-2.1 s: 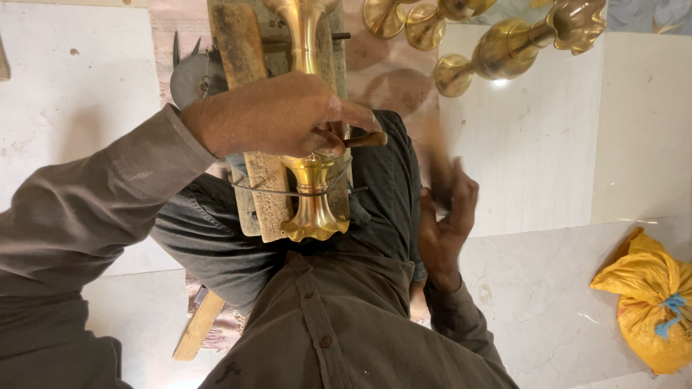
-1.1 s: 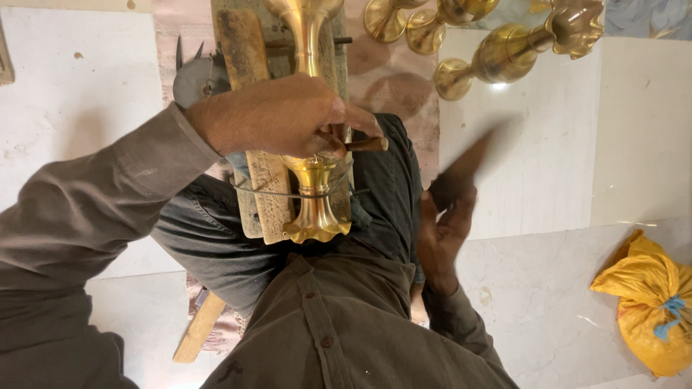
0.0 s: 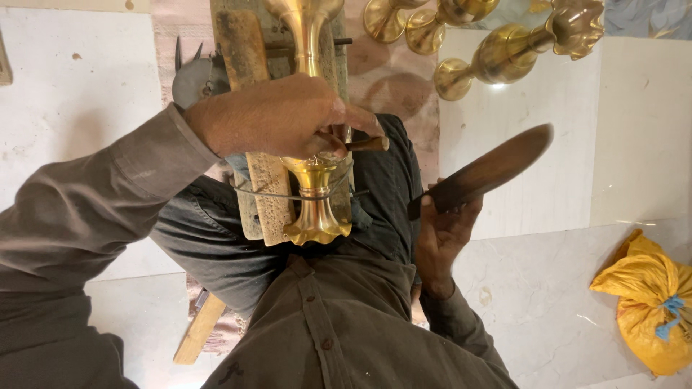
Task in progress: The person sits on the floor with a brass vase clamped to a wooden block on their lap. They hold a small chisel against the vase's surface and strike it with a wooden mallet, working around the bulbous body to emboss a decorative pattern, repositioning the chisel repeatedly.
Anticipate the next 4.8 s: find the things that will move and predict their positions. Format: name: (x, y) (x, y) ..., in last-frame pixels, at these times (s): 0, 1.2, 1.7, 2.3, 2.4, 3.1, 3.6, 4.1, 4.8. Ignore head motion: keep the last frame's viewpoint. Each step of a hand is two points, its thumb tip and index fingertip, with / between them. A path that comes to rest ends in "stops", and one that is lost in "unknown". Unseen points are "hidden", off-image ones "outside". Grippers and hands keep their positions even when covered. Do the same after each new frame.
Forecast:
wooden mallet: (484, 173) (444, 168) (402, 162) (407, 148) (462, 153) (418, 165) (440, 175) (459, 185) (385, 158)
small metal chisel: (361, 145) (359, 142) (361, 130) (358, 146) (358, 146) (357, 149) (356, 152) (356, 156) (335, 92)
left hand: (340, 154)/(379, 130) (336, 152)/(374, 131) (339, 140)/(374, 114) (348, 159)/(372, 133) (349, 160)/(374, 133) (341, 157)/(375, 135) (335, 151)/(375, 140) (333, 154)/(370, 142) (335, 115)/(352, 69)
right hand: (432, 200)/(477, 175) (424, 198)/(446, 175) (400, 207)/(413, 171) (418, 194)/(432, 160) (426, 191)/(461, 158) (422, 199)/(440, 170) (420, 200)/(444, 176) (420, 206)/(454, 184) (379, 205)/(396, 168)

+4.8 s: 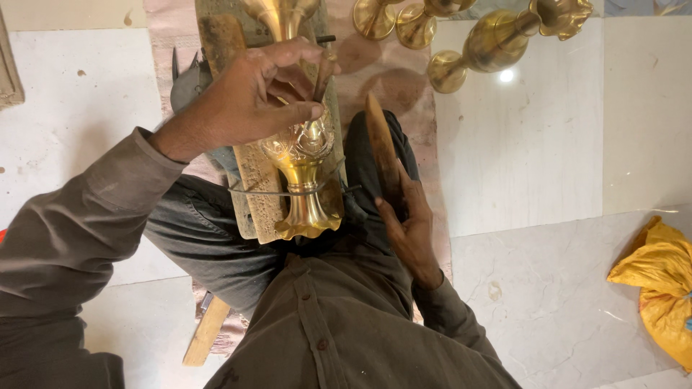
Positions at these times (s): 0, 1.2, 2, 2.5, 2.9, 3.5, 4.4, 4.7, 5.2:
wooden mallet: (384, 151) (380, 125) (426, 72) (429, 64) (435, 62) (431, 54) (393, 57) (422, 43) (389, 50)
small metal chisel: (322, 84) (338, 86) (339, 87) (337, 86) (337, 83) (334, 81) (331, 79) stops
right hand: (380, 200)/(395, 161) (405, 161)/(402, 120) (417, 125)/(425, 74) (422, 110)/(430, 60) (426, 105)/(441, 55) (425, 95)/(433, 46) (433, 87)/(422, 45) (427, 85)/(435, 42) (430, 80)/(413, 35)

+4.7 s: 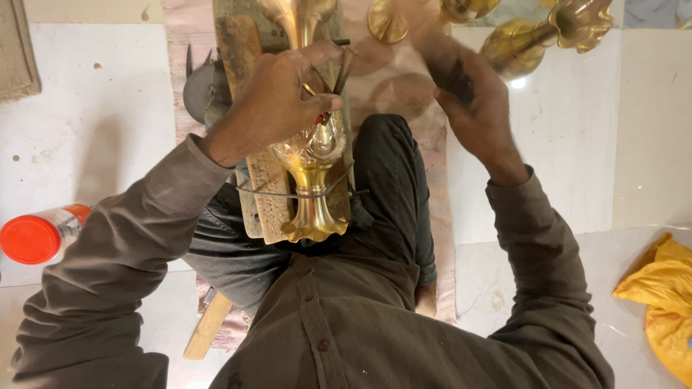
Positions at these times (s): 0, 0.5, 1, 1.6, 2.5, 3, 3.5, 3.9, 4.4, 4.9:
wooden mallet: (435, 45) (400, 52) (410, 41) (440, 38) (374, 68) (362, 27) (382, 36) (410, 17) (429, 21) (407, 26)
small metal chisel: (341, 79) (339, 78) (337, 78) (334, 79) (306, 93) (305, 93) (309, 91) stops
left hand: (340, 101)/(343, 55) (340, 101)/(343, 54) (340, 101)/(341, 50) (338, 101)/(342, 54) (315, 109)/(302, 71) (313, 111)/(295, 70) (315, 108)/(299, 69) (315, 107)/(299, 68) (317, 104)/(298, 64) (319, 106)/(306, 67)
right hand: (438, 89)/(448, 45) (441, 84)/(426, 38) (441, 83)/(433, 32) (431, 71)/(442, 19) (419, 100)/(403, 57) (437, 56)/(401, 14) (446, 39)/(411, 12) (436, 43)/(405, 1) (436, 49)/outside (426, 59)/outside

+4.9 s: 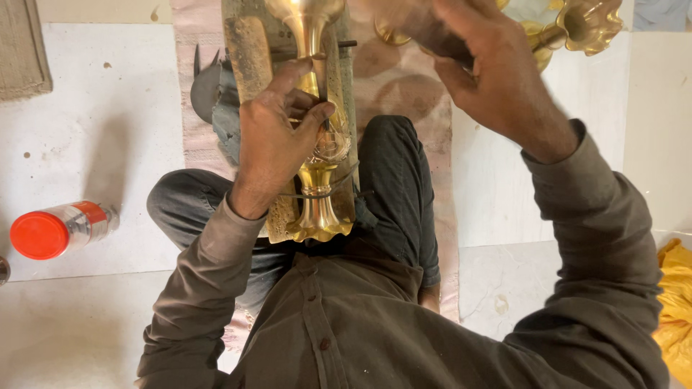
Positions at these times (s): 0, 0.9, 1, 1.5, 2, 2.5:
wooden mallet: (419, 24) (403, 17) (420, 27) (429, 29) (395, 39) (391, 61)
right hand: (438, 57)/outside (451, 48)/outside (449, 56)/(429, 15) (446, 67)/(442, 6) (459, 66)/(434, 28) (442, 75)/(419, 43)

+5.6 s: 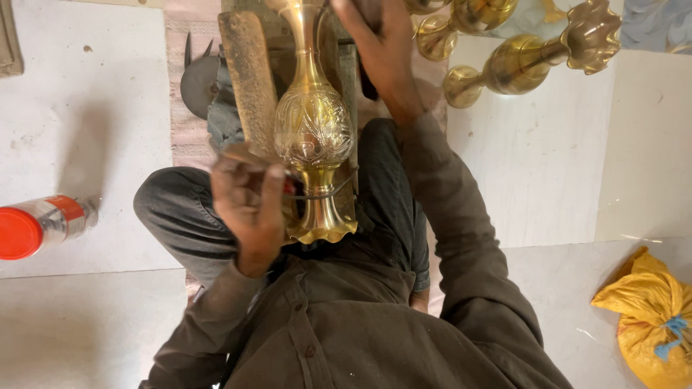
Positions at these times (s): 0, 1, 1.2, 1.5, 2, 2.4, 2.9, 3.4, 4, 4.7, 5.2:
wooden mallet: (370, 32) (394, 118) (403, 111) (387, 137) (387, 157) (388, 142) (403, 137) (401, 141) (384, 162) (414, 172) (431, 181)
small metal chisel: (257, 162) (339, 144) (338, 142) (330, 147) (336, 141) (340, 136) (339, 139) (335, 138) (359, 143) (365, 147) (368, 147)
left hand: (276, 163)/(249, 141) (332, 157)/(353, 129) (331, 158)/(350, 129) (331, 157)/(346, 136) (325, 154)/(334, 134) (338, 152)/(351, 124) (335, 152)/(352, 126) (335, 147)/(349, 120) (346, 156)/(376, 127) (347, 153)/(383, 134) (350, 151)/(383, 137)
right hand: outside (413, 171)/(416, 132) (428, 165)/(439, 130) (429, 175)/(444, 144) (435, 185)/(442, 166) (417, 179)/(420, 141) (437, 172)/(449, 141) (437, 176)/(456, 148) (388, 200)/(403, 162) (402, 203)/(435, 181) (401, 204)/(432, 184)

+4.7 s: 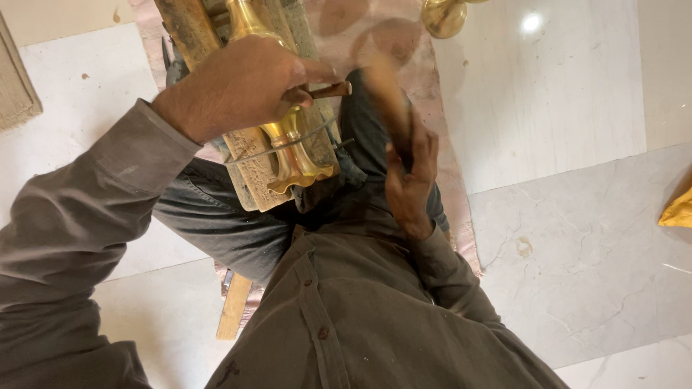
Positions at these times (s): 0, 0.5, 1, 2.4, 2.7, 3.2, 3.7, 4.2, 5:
wooden mallet: (394, 111) (416, 117) (385, 115) (404, 122) (380, 121) (385, 119) (349, 95) (350, 48) (416, 13)
small metal chisel: (327, 92) (330, 91) (333, 93) (341, 93) (339, 95) (346, 93) (267, 48) (271, 53) (291, 49)
left hand: (311, 103)/(341, 73) (313, 100)/(343, 76) (309, 96)/(335, 81) (320, 101)/(352, 80) (318, 99)/(353, 79) (318, 86)/(356, 76) (269, 57)/(268, 11) (273, 71)/(267, 20) (285, 70)/(290, 17)
right hand: (391, 149)/(417, 113) (392, 151)/(417, 120) (387, 151)/(414, 117) (380, 160)/(408, 122) (377, 160)/(400, 129) (374, 160)/(400, 118) (364, 144)/(370, 92) (394, 90)/(382, 34) (406, 86)/(405, 33)

